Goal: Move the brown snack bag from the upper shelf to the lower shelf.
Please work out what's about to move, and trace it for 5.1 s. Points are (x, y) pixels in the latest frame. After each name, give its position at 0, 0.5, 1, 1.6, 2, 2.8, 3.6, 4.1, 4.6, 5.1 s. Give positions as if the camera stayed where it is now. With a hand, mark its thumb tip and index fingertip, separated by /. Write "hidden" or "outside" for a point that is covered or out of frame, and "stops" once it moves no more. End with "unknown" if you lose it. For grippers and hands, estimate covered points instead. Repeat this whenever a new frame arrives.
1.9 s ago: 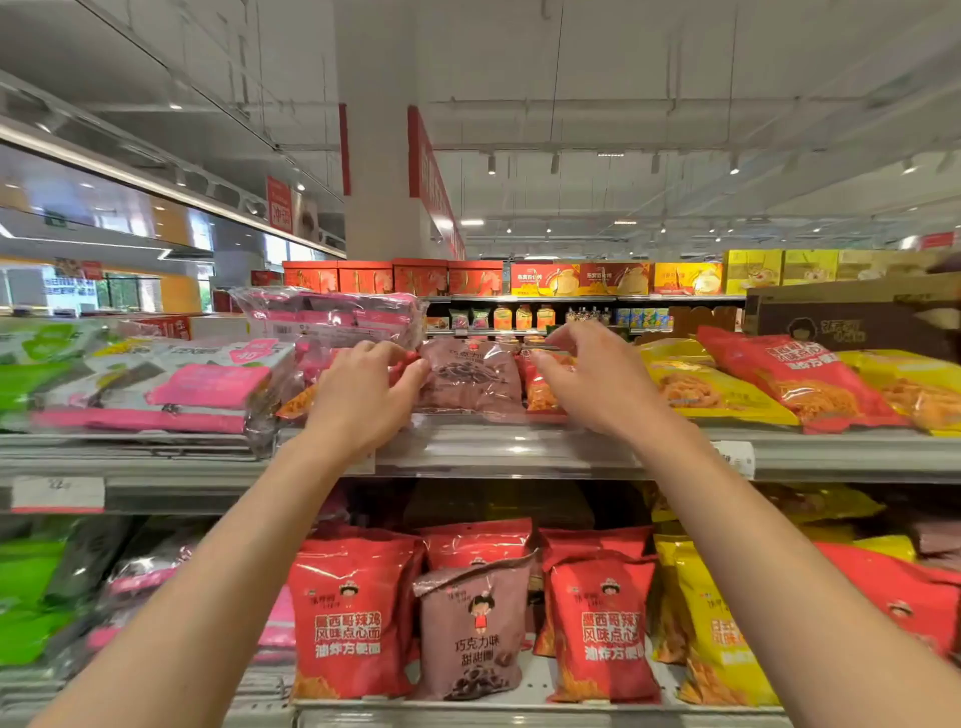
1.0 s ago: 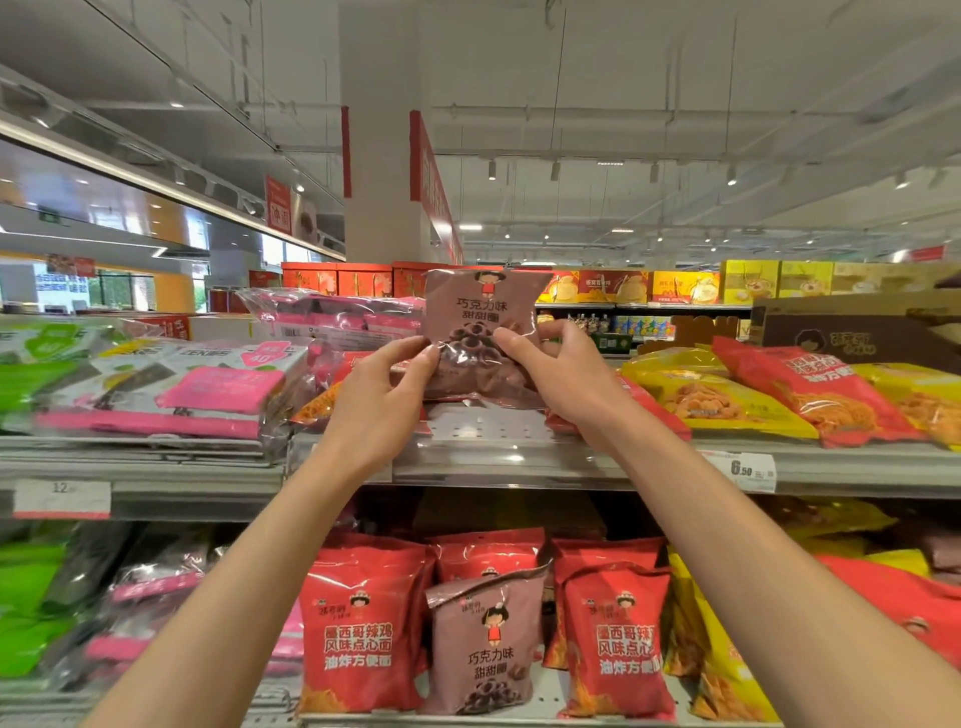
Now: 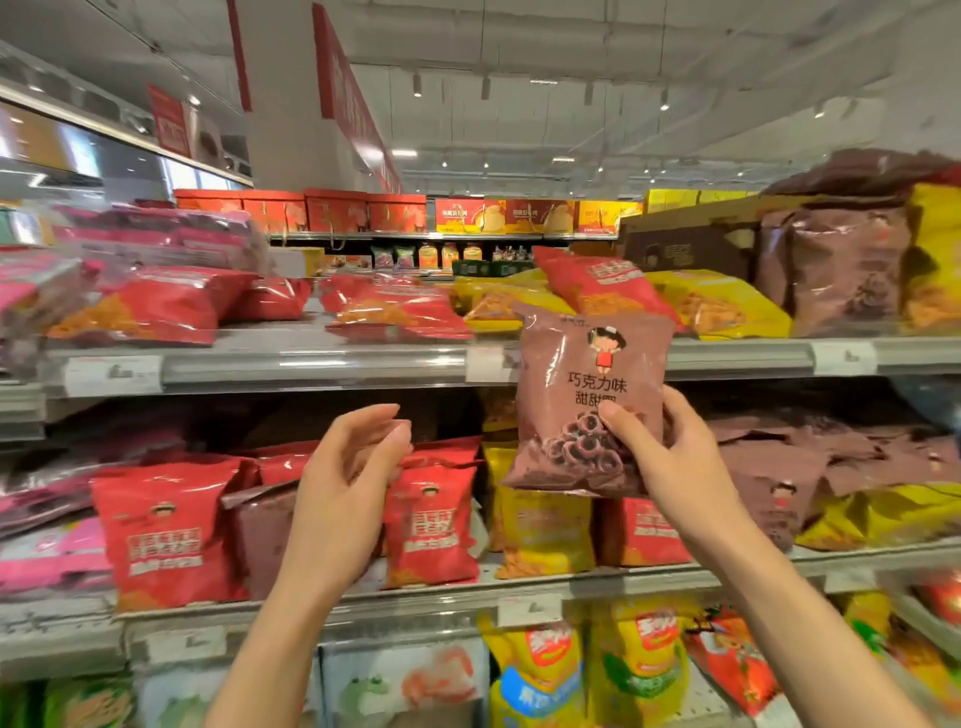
brown chocolate snack bag: (589, 402) (824, 412) (939, 401) outside outside outside outside (952, 263) stops
yellow snack bag: (935, 258) (935, 258) (935, 258) (935, 258) (935, 258) outside (925, 250) (904, 264) (921, 301) (881, 402)
left hand: (404, 432)/(404, 410) (662, 411)/(637, 396) (738, 391)/(731, 373) outside outside outside outside/(940, 263) (960, 286)/(919, 280) outside/(929, 320) (936, 434)/(907, 432)
right hand: (604, 407)/(610, 389) (842, 420)/(835, 406) outside/(950, 386) outside outside outside outside outside outside outside

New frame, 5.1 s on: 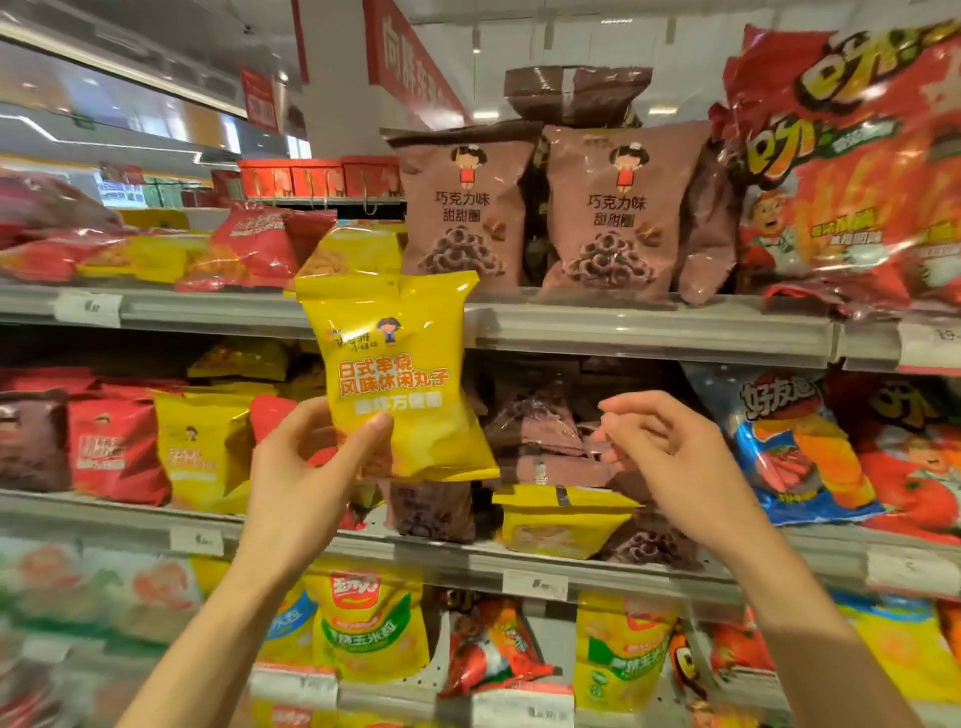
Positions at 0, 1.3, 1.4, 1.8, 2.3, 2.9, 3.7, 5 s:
yellow snack bag: (398, 375) (118, 254) (111, 228) (120, 198) (131, 214) (118, 209) (316, 246) (365, 252)
red noodle snack bag: (248, 249) (248, 249) (248, 249) (248, 249) (249, 247) (214, 187) (324, 213) (65, 234)
left hand: (382, 414)/(377, 409) (15, 261)/(32, 259) (20, 236)/(32, 235) (24, 190)/(37, 186) (20, 204)/(44, 205) (5, 199)/(31, 200) (251, 223)/(213, 246) outside
right hand: (609, 422)/(602, 410) (250, 303)/(252, 299) (249, 276)/(250, 273) (208, 218)/(259, 212) (223, 231)/(298, 234) (194, 183)/(255, 182) (289, 196)/(369, 199) (9, 236)/(74, 240)

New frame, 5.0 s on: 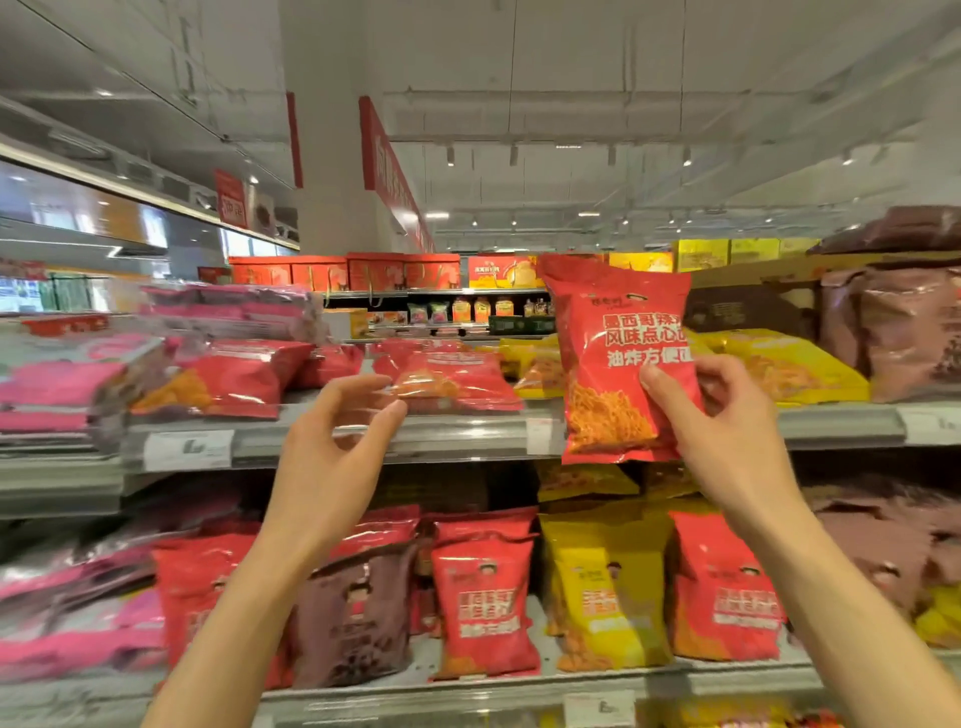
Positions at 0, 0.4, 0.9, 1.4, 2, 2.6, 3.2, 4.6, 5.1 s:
red noodle snack bag: (623, 360) (493, 364) (357, 324) (352, 367) stops
brown chocolate snack bag: (353, 615) (353, 615) (353, 615) (353, 615) (353, 615) (353, 615) (353, 612) outside outside
left hand: (401, 400)/(395, 382) (269, 393)/(271, 374) (233, 384)/(237, 364) (233, 383)/(237, 365) (195, 389)/(197, 375) (230, 616)/(233, 601) (304, 631)/(297, 602) outside/(400, 723) outside
right hand: (639, 368)/(663, 367) (469, 367)/(510, 366) (333, 320)/(375, 326) (307, 378)/(342, 341) (324, 365)/(335, 344) (425, 611)/(418, 602) (370, 627)/(400, 595) outside/(611, 724) outside

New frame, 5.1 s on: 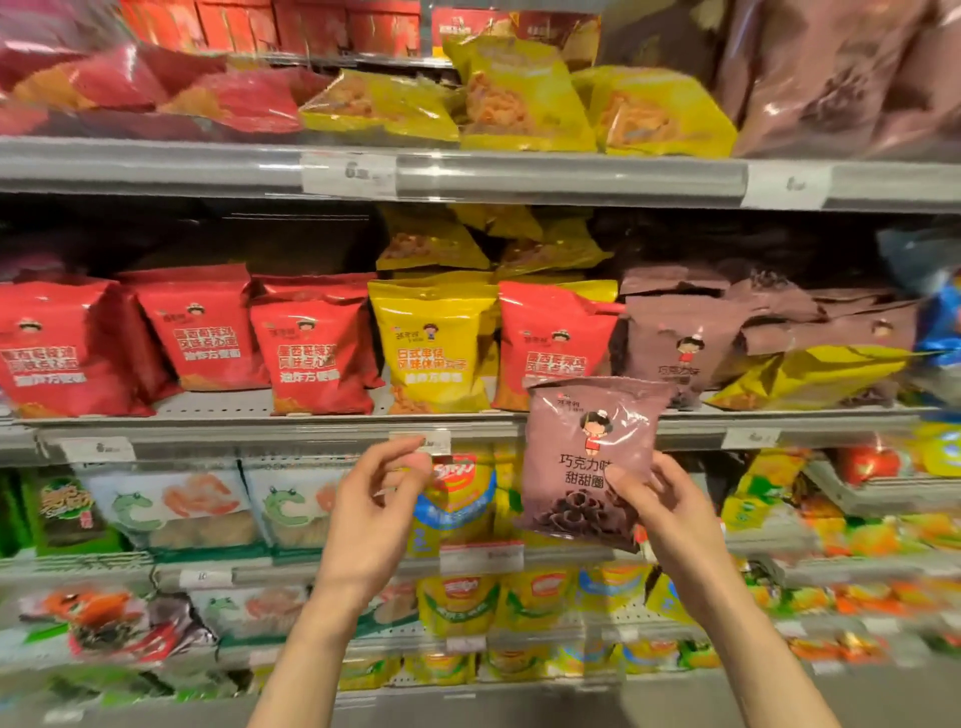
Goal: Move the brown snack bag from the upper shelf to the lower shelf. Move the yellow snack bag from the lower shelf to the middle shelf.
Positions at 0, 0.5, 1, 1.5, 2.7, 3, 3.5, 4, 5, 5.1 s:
brown chocolate snack bag: (589, 459) (659, 440) (764, 393) (935, 387) (903, 358) (886, 341) (800, 346) (792, 357) (785, 361) (785, 361)
yellow snack bag: (811, 377) (811, 377) (811, 377) (673, 391) (671, 373) (657, 386) (607, 379) (604, 388) (539, 435) (519, 435)
left hand: (423, 466)/(423, 446) (496, 427)/(495, 409) (603, 400)/(604, 386) (789, 409)/(779, 368) (824, 323)/(797, 321) (821, 330)/(777, 333) (743, 331)/(717, 345) (726, 343)/(704, 351) (616, 394)/(599, 422) (587, 389)/(556, 417)
right hand: (612, 477)/(613, 459) (681, 453)/(680, 440) (786, 413)/(787, 391) (956, 405)/(954, 370) (927, 361)/(911, 348) (905, 344)/(896, 333) (815, 351)/(812, 339) (802, 364)/(797, 364) (736, 422)/(736, 423) (706, 425)/(703, 425)

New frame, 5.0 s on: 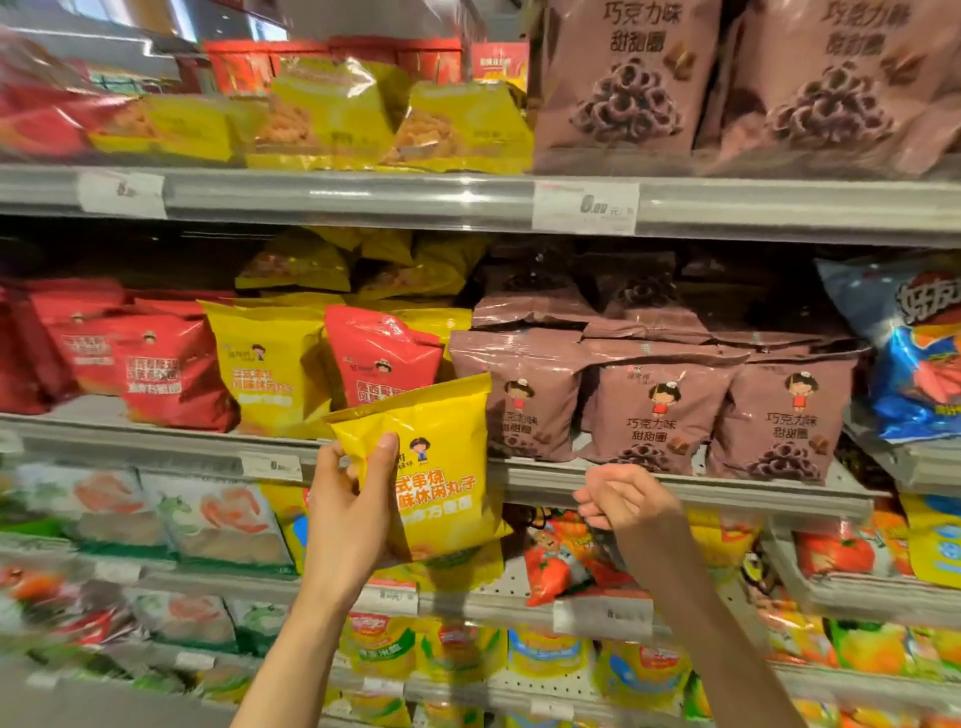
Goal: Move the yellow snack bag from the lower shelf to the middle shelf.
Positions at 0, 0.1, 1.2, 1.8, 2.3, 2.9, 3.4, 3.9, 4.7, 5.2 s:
yellow snack bag: (425, 470) (374, 466) (207, 399) (192, 392) (280, 371) (373, 358) (405, 373) (396, 380) (408, 379) (408, 379)
red noodle snack bag: (381, 357) (381, 357) (369, 379) (381, 375) (397, 403) (473, 409) (488, 415) (485, 425) (364, 481) (297, 447)
left hand: (387, 435)/(378, 465) (346, 427)/(337, 455) (184, 362)/(188, 373) (169, 356)/(160, 380) (257, 330)/(238, 344) (347, 313)/(322, 340) (380, 334)/(360, 334) (372, 374)/(344, 337) (201, 459)/(203, 443) (151, 453)/(150, 441)
right hand: (589, 482)/(586, 484) (549, 481)/(545, 481) (363, 376)/(372, 364) (380, 367)/(387, 360) (397, 381)/(409, 374) (479, 395)/(481, 389) (490, 394)/(497, 383) (489, 405)/(497, 395) (371, 466)/(378, 460) (298, 434)/(310, 431)

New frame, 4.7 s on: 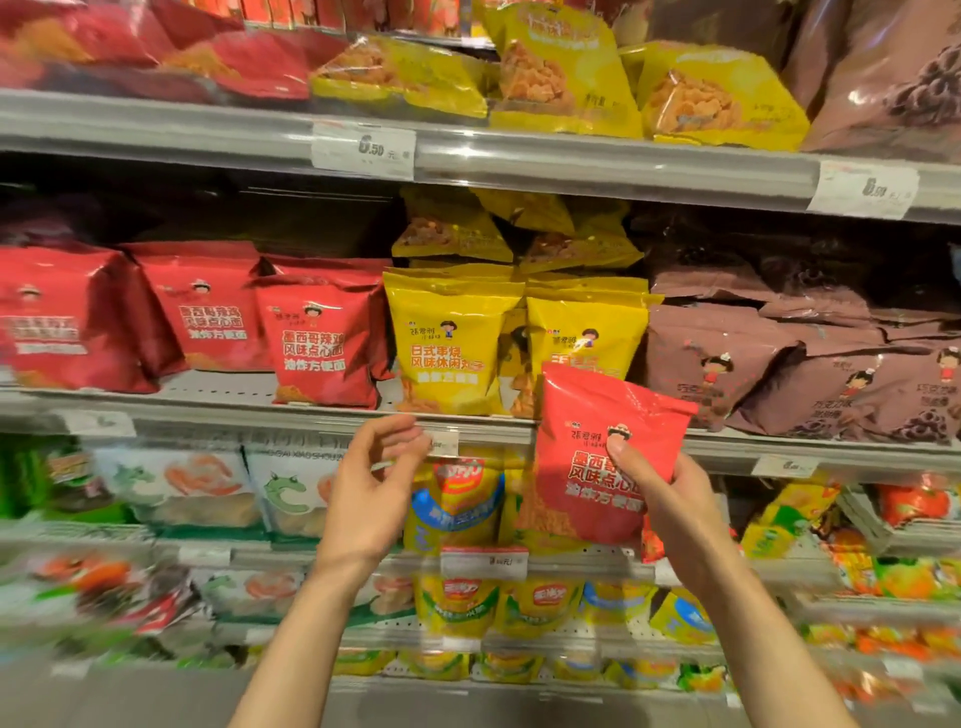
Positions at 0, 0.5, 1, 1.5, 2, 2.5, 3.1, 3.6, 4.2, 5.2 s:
red noodle snack bag: (604, 456) (526, 425) (408, 407) (220, 324) (207, 326) stops
left hand: (422, 439)/(416, 423) (368, 434)/(362, 422) (247, 405)/(244, 393) (38, 317)/(29, 281) (77, 313)/(64, 270) (139, 320)/(86, 265) (139, 320)/(99, 268) (52, 332)/(44, 291) (166, 466)/(171, 449) (498, 489)/(494, 478)
right hand: (614, 442)/(607, 435) (531, 412)/(531, 408) (391, 391)/(392, 387) (164, 305)/(186, 299) (144, 295)/(178, 303) (199, 336)/(243, 311) (253, 347)/(309, 303) (261, 360)/(306, 335) (376, 505)/(368, 499) (681, 539)/(671, 531)

